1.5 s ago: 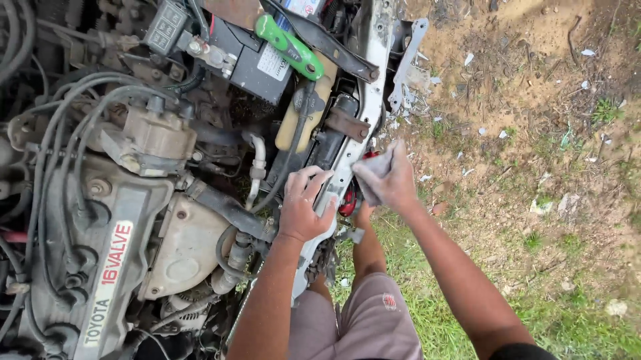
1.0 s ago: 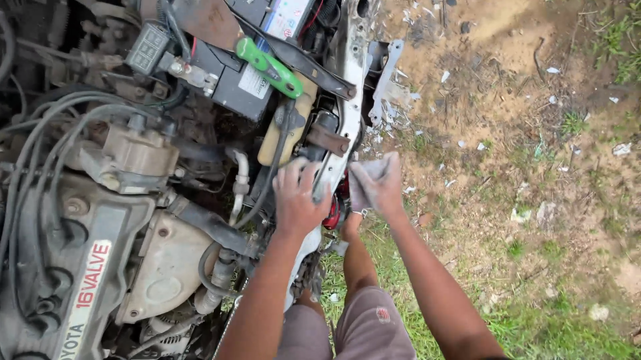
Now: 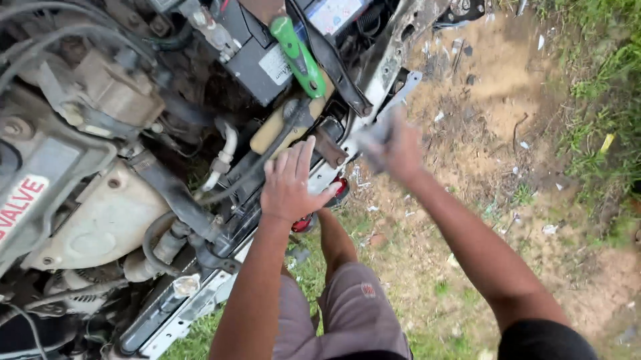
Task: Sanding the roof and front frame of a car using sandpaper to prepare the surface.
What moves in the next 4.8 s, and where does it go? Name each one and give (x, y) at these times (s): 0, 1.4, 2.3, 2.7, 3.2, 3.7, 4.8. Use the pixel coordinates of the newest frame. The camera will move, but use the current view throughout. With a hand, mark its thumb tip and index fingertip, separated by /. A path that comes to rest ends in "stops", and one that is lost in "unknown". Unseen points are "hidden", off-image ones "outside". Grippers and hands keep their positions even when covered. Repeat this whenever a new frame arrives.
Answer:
folded gray sandpaper: (376, 143) (383, 135) (378, 146) (403, 121) (393, 86) (392, 66) (397, 83)
right hand: (350, 149)/(376, 129) (363, 123)/(391, 119) (369, 131)/(385, 132) (396, 95)/(419, 108) (383, 69)/(408, 58) (364, 59)/(407, 45) (385, 73)/(420, 61)

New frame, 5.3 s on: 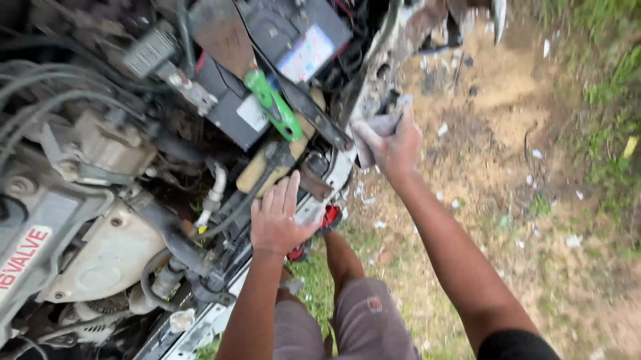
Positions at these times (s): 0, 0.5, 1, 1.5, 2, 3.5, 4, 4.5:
folded gray sandpaper: (374, 136) (394, 197) (342, 290) outside (192, 357) (199, 350) (209, 334) (201, 342)
left hand: (322, 210)/(297, 173) (326, 210)/(302, 176) (301, 272)/(271, 252) outside (194, 358)/(187, 349) (211, 344)/(203, 339) (224, 337)/(221, 327) (224, 343)/(212, 333)
right hand: (354, 128)/(391, 119) (405, 178)/(416, 197) (355, 270)/(362, 276) outside/(246, 357) (197, 272)/(206, 270) (197, 271)/(208, 263) (194, 274)/(203, 264) (199, 273)/(208, 263)

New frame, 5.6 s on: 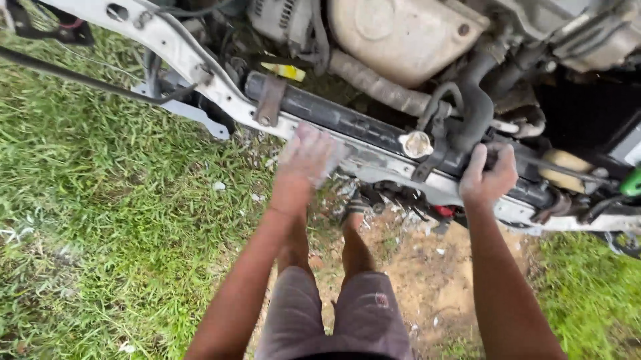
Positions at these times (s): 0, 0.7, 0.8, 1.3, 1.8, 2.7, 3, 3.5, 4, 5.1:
folded gray sandpaper: (316, 152) (308, 161) (349, 167) (323, 155) (302, 157) (230, 165) (214, 128) (225, 122) (238, 127) (229, 123)
left hand: (313, 169)/(342, 142) (320, 191)/(325, 133) (364, 182)/(364, 148) (325, 175)/(335, 140) (315, 175)/(316, 144) (237, 159)/(234, 136) (219, 113)/(214, 139) (228, 100)/(227, 103) (238, 111)/(232, 116) (230, 105)/(220, 101)

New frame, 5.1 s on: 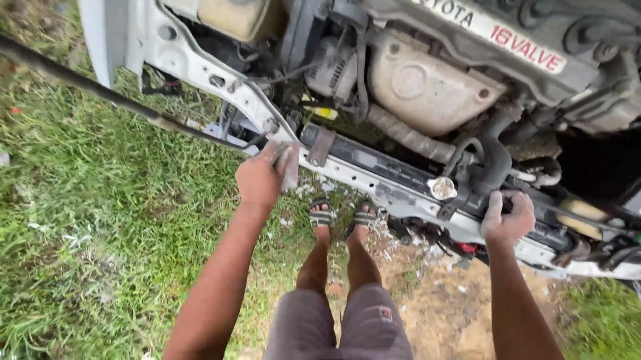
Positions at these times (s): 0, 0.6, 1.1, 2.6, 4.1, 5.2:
folded gray sandpaper: (286, 164) (290, 166) (291, 177) (290, 173) (283, 155) (284, 166)
left hand: (290, 151)/(281, 146) (301, 148)/(286, 155) (293, 158)/(283, 171) (292, 160)/(284, 164) (293, 137)/(272, 149) (295, 156)/(272, 158)

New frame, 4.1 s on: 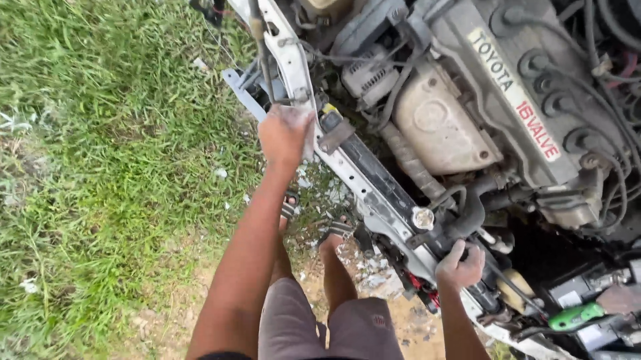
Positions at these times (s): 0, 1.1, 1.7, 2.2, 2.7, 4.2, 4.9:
folded gray sandpaper: (299, 128) (297, 138) (326, 188) (340, 188) (337, 186) (329, 180) (336, 192)
left hand: (318, 115)/(291, 118) (311, 134)/(288, 126) (331, 178)/(319, 182) (341, 171)/(330, 181) (337, 169)/(331, 180) (333, 165)/(324, 174) (340, 175)/(333, 183)

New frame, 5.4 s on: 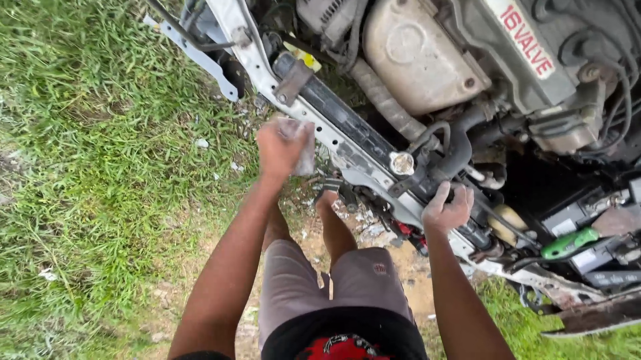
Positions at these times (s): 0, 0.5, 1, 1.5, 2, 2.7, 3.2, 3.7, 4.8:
folded gray sandpaper: (298, 144) (299, 147) (293, 143) (303, 178) (335, 141) (304, 137) (318, 144) (309, 142) (309, 145)
left hand: (310, 128)/(299, 134) (307, 127)/(298, 133) (294, 123)/(289, 133) (297, 177)/(300, 190) (295, 153)/(290, 134) (274, 152)/(274, 132) (269, 157)/(271, 140) (265, 169)/(268, 153) (266, 153)/(269, 136)
right hand: (449, 182)/(446, 195) (447, 181)/(445, 192) (449, 182)/(445, 194) (448, 194)/(465, 192) (336, 154)/(339, 131) (309, 152)/(301, 118) (301, 156)/(302, 134) (298, 153)/(303, 135) (317, 153)/(303, 127)

